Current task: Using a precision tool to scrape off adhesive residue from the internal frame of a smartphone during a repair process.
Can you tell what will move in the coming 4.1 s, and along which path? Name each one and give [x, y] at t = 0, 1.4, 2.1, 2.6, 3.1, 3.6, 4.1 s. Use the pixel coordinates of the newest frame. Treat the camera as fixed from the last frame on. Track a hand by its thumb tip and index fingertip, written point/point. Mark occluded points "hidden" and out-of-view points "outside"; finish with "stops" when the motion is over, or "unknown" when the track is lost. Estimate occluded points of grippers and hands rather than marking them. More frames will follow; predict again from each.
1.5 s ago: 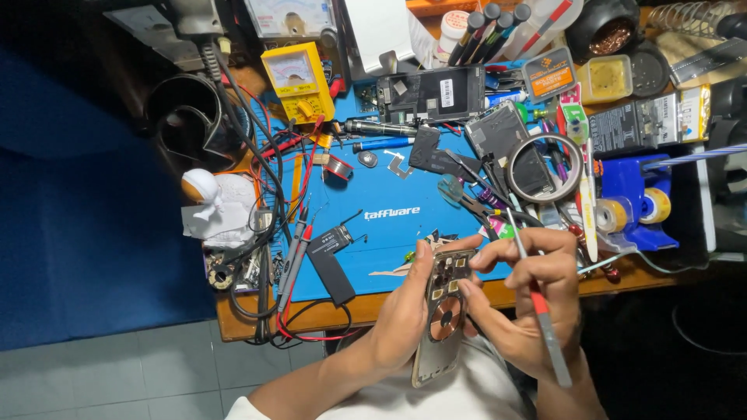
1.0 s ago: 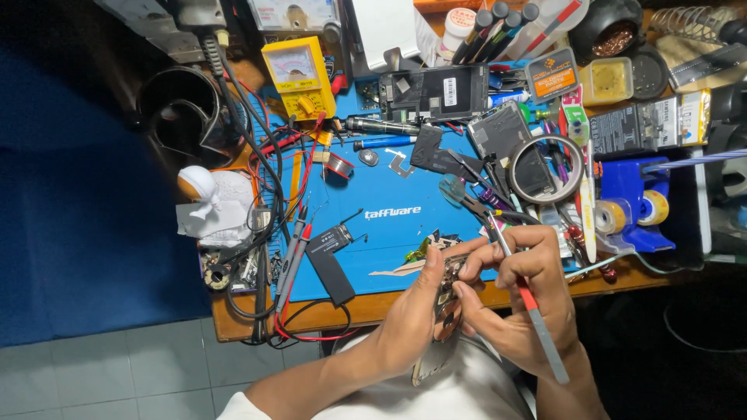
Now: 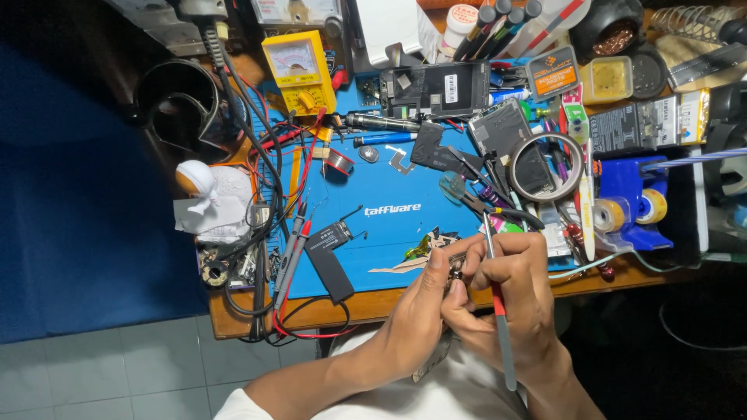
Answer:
smartphone with exposed copper charging coil: [445, 309] [440, 317] [441, 324] [442, 324] [443, 324] [448, 326] [446, 344]
metal tweezers with red grip: [498, 303] [506, 308] [504, 320] [494, 319] [497, 320] [501, 322] [526, 332]
left hand: [436, 252]/[481, 241] [426, 240]/[478, 253] [428, 239]/[485, 248] [434, 242]/[480, 251] [438, 251]/[478, 243] [443, 257]/[485, 246] [443, 244]/[494, 295]
right hand: [466, 280]/[483, 284] [448, 277]/[473, 288] [453, 291]/[472, 300] [450, 287]/[466, 294] [450, 286]/[473, 297] [457, 284]/[476, 297] [464, 309]/[488, 312]

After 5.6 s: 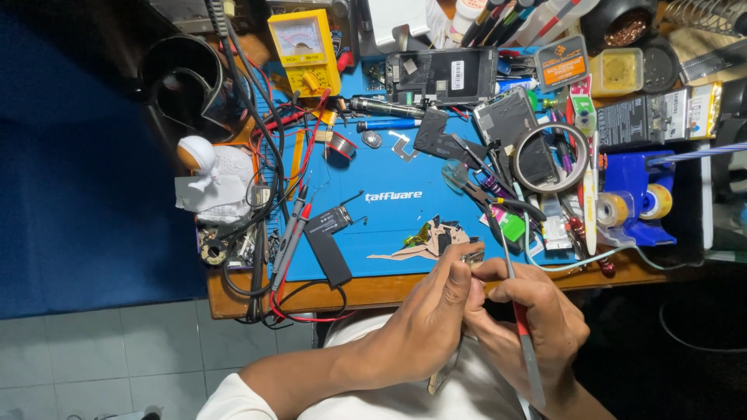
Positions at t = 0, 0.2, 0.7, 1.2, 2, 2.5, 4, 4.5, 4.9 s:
smartphone with exposed copper charging coil: [458, 333] [458, 333] [460, 332] [460, 332] [460, 335] [462, 336] [444, 346] [440, 345] [437, 337]
metal tweezers with red grip: [522, 320] [521, 318] [522, 318] [523, 319] [522, 319] [522, 321] [571, 316] [563, 301] [558, 280]
left hand: [460, 263]/[488, 248] [459, 264]/[488, 248] [460, 263]/[488, 247] [460, 262]/[488, 244] [458, 264]/[502, 262] [459, 266]/[508, 269] [458, 243]/[500, 313] [475, 256]/[508, 324] [470, 256]/[511, 320]
right hand: [464, 282]/[496, 293] [461, 284]/[494, 294] [466, 284]/[496, 296] [464, 285]/[495, 295] [471, 283]/[498, 297] [474, 283]/[499, 298] [491, 300]/[523, 306] [489, 301]/[522, 307] [489, 290]/[521, 290]

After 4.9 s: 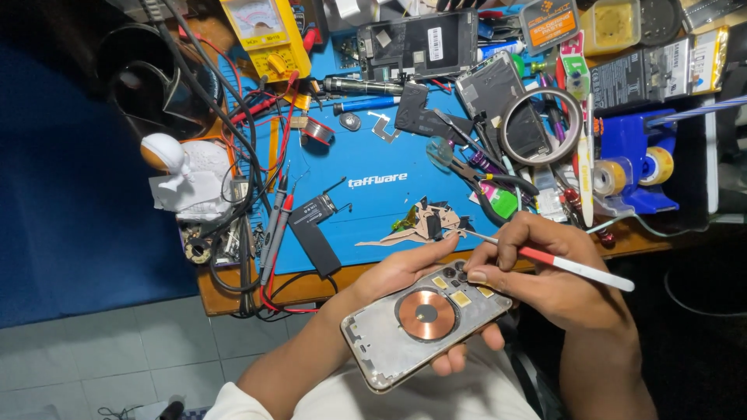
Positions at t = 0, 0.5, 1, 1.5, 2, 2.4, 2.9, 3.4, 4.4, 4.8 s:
smartphone with exposed copper charging coil: [425, 323] [422, 323] [420, 322] [422, 319] [428, 326] [441, 325] [437, 315] [442, 299] [426, 332] [426, 334]
metal tweezers with red grip: [546, 258] [547, 250] [544, 251] [535, 246] [545, 248] [533, 288] [544, 288] [521, 287] [485, 296] [486, 302]
left hand: [457, 238]/[501, 300] [459, 238]/[502, 323] [454, 239]/[511, 311] [452, 238]/[502, 283] [443, 223]/[510, 276] [412, 214]/[498, 289] [411, 232]/[479, 245] [428, 244]/[481, 227] [420, 261]/[450, 283] [423, 277]/[445, 286]
right hand: [474, 273]/[508, 270] [474, 272]/[506, 263] [467, 274]/[504, 266] [467, 272]/[501, 262] [477, 267]/[509, 264] [453, 275]/[483, 280] [470, 270]/[505, 272] [458, 273]/[498, 272] [454, 285]/[466, 282] [453, 288]/[461, 284]

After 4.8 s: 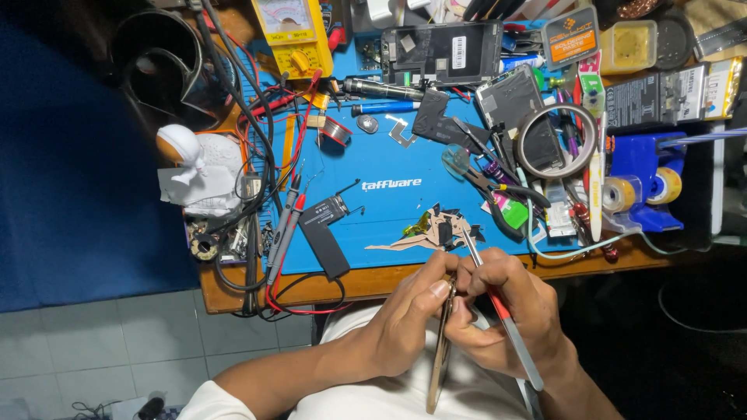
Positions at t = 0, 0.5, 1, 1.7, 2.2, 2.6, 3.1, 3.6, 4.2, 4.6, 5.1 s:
smartphone with exposed copper charging coil: [442, 341] [444, 354] [446, 360] [448, 361] [448, 361] [428, 340] [423, 347] [427, 348] [430, 345] [433, 347] [435, 350]
metal tweezers with red grip: [502, 310] [504, 321] [507, 327] [512, 328] [511, 322] [539, 283] [524, 278] [532, 271] [517, 306] [504, 317] [496, 316]
left hand: [445, 283]/[462, 293] [455, 313]/[465, 294] [448, 327]/[464, 297] [452, 327]/[467, 298] [453, 320]/[468, 299] [431, 268]/[477, 280] [434, 279]/[489, 320] [435, 280]/[491, 334] [430, 274]/[463, 288] [435, 285]/[466, 285] [441, 288]/[466, 294]
right hand: [468, 295]/[478, 292] [467, 308]/[480, 303] [466, 311]/[484, 310] [470, 313]/[490, 316] [472, 309]/[488, 311] [485, 281]/[505, 273] [478, 281]/[489, 279] [486, 278]/[497, 269] [458, 297]/[486, 291] [448, 303]/[480, 304] [454, 302]/[478, 304]

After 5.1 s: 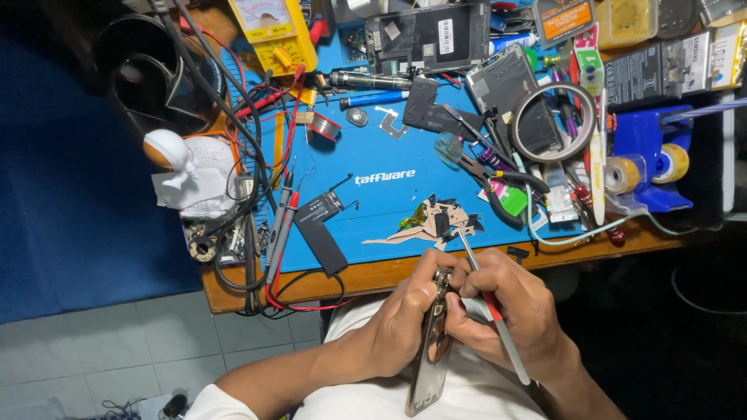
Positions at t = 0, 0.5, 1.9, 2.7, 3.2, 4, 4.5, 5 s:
smartphone with exposed copper charging coil: [432, 343] [435, 346] [436, 338] [443, 340] [443, 341] [433, 314] [460, 281] [465, 279]
metal tweezers with red grip: [493, 307] [493, 316] [498, 319] [506, 338] [495, 338] [550, 311] [554, 290] [552, 276]
left hand: [434, 280]/[463, 285] [443, 288]/[471, 288] [440, 292]/[468, 269] [446, 309]/[467, 280] [449, 308]/[467, 280] [399, 230]/[455, 238] [404, 207]/[463, 174] [404, 196]/[448, 166]
right hand: [450, 294]/[474, 295] [455, 295]/[481, 305] [453, 310]/[476, 302] [460, 318]/[486, 320] [461, 315]/[478, 321] [492, 289]/[534, 285] [499, 280]/[533, 269] [523, 263]/[531, 255]

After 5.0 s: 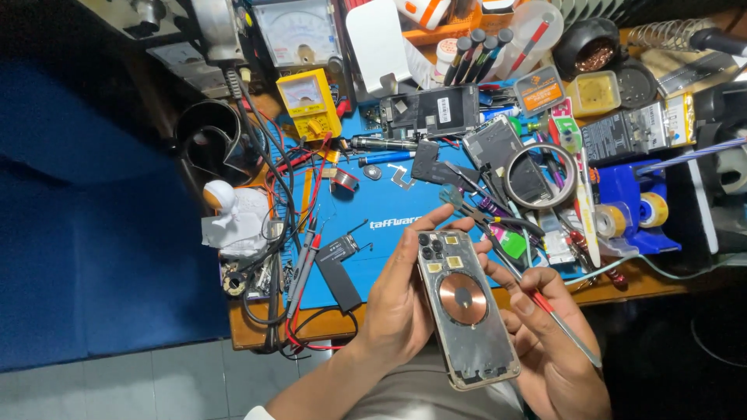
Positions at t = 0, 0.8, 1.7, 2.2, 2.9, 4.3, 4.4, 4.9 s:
smartphone with exposed copper charging coil: [466, 308] [428, 320] [410, 318] [426, 340] [457, 335] [459, 395] [458, 396] [469, 407]
metal tweezers with red grip: [545, 306] [586, 301] [593, 295] [599, 289] [536, 319] [511, 367] [510, 371] [519, 374]
left hand: [409, 232]/[447, 210] [416, 242]/[476, 256] [435, 250]/[499, 270] [430, 242]/[499, 245] [444, 253]/[484, 262] [460, 325]/[469, 327] [457, 325]/[465, 331] [473, 331]/[474, 351]
right hand: [518, 294]/[525, 288] [558, 305]/[572, 285] [562, 290]/[573, 277] [555, 277]/[585, 269] [478, 300]/[515, 298] [471, 355]/[499, 352] [468, 359]/[498, 356] [480, 365]/[508, 361]

